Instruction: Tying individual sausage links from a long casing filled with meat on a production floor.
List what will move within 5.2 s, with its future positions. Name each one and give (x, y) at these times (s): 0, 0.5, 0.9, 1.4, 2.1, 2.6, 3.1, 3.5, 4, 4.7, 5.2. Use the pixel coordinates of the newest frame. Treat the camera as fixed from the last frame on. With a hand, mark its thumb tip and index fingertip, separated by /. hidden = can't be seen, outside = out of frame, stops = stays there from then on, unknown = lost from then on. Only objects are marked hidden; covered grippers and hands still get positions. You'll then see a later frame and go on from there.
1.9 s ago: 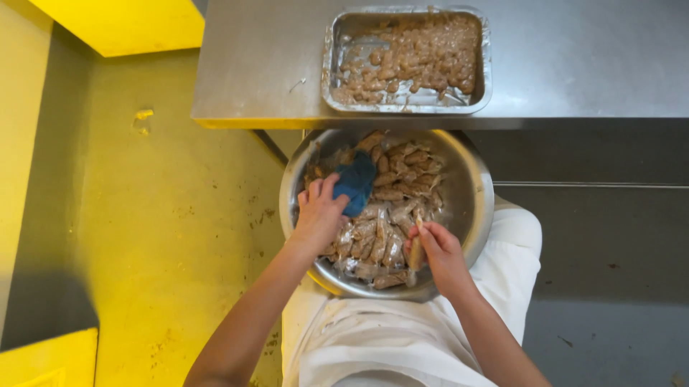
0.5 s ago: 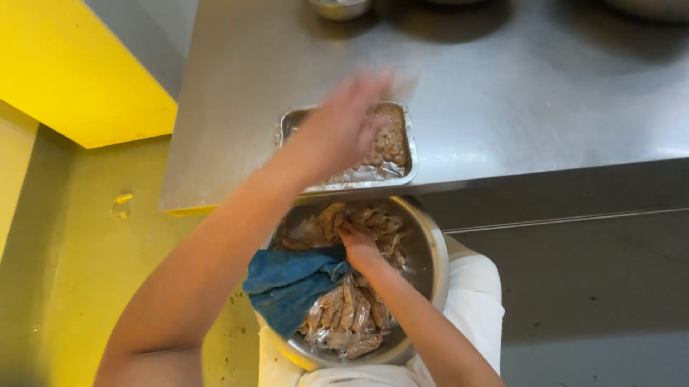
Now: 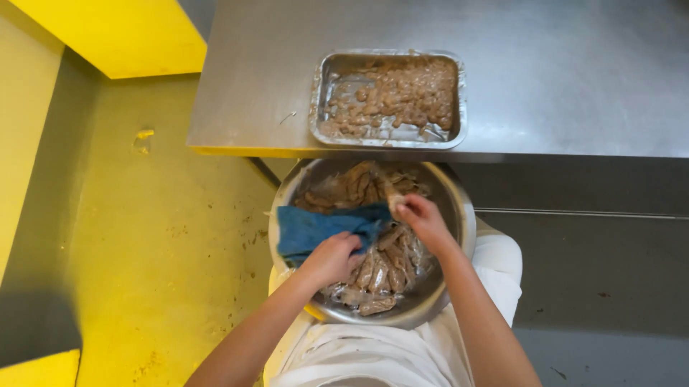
sausage link in clear casing: (396, 204) (419, 239) (407, 249) (378, 271) (389, 258) (439, 255) (366, 221) (352, 255) (385, 220) (399, 216) (397, 233)
left hand: (358, 255)/(358, 240) (408, 227)/(410, 219) (406, 254)/(414, 216) (358, 188)/(365, 212) (384, 256)/(382, 250) (336, 142)/(364, 117) (381, 236)/(387, 239) (356, 208)/(360, 205) (319, 167)/(328, 166) (384, 211)/(386, 215) (316, 141)/(317, 135)
right hand: (396, 207)/(398, 201) (394, 232)/(395, 229) (392, 240)/(381, 232) (387, 249)/(382, 255) (390, 257)/(390, 256) (438, 241)/(430, 249) (382, 217)/(378, 218) (365, 247)/(364, 244) (408, 211)/(407, 208) (405, 215)/(404, 211) (407, 235)/(408, 230)

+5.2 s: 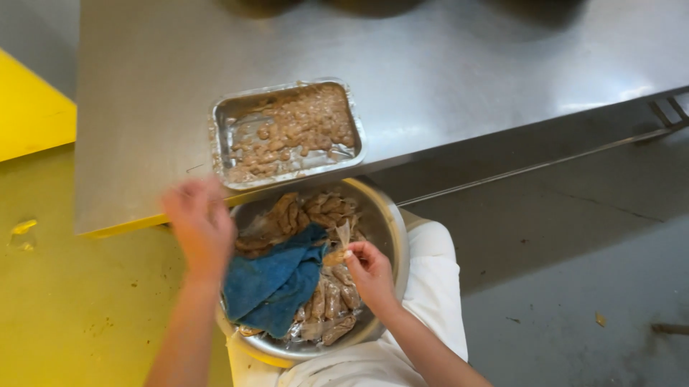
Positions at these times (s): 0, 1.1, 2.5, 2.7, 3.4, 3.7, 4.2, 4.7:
sausage link in clear casing: (336, 257) (335, 288) hidden hidden (338, 239) hidden hidden hidden
sausage link in clear casing: hidden hidden hidden hidden (336, 240) (321, 252) (337, 260) (331, 255)
left hand: (226, 195)/(225, 189) (337, 291)/(333, 286) (314, 228)/(316, 216) (335, 94)/(339, 33) (330, 236)/(342, 251) (315, 244)/(317, 268) (216, 197)/(201, 174) (315, 245)/(324, 240)
right hand: (345, 255)/(345, 250) (341, 292)/(333, 288) (319, 224)/(311, 210) (318, 225)/(311, 216) (332, 256)/(319, 254) (319, 267)/(310, 272) (335, 260)/(333, 269) (347, 232)/(344, 227)

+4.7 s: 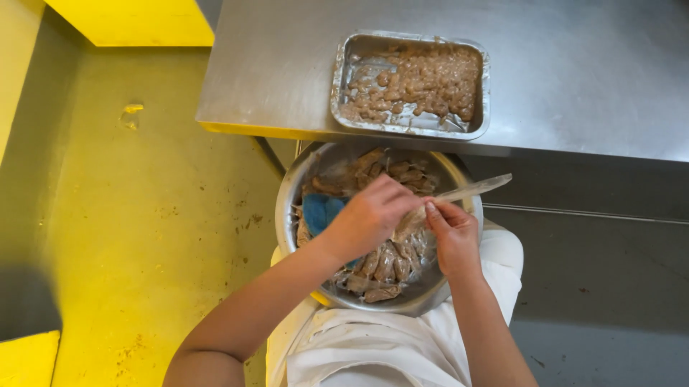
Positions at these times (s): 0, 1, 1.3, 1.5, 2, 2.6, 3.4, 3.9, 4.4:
blue cloth: (323, 213) (323, 213) (323, 213) (323, 213) (323, 213) (323, 213) (355, 229) (361, 227) (361, 227)
sausage link in clear casing: (412, 220) (409, 225) (398, 241) (405, 244) (395, 265) (402, 263) (385, 258) (384, 245) hidden
left hand: (408, 203)/(419, 202) (409, 225)/(417, 227) (396, 219)/(400, 223) (404, 226)/(408, 214) (390, 260)/(389, 255) (396, 232)/(396, 226) (386, 250)/(384, 240) (384, 233)/(371, 193) (507, 128)/(532, 105)
right hand: (430, 205)/(428, 199) (408, 218)/(407, 219) (402, 233)/(403, 228) (407, 230)/(408, 224) (397, 258)/(399, 248) (399, 243)/(393, 241) (388, 259)/(385, 261) (398, 227)/(386, 222) (394, 207)/(390, 194)

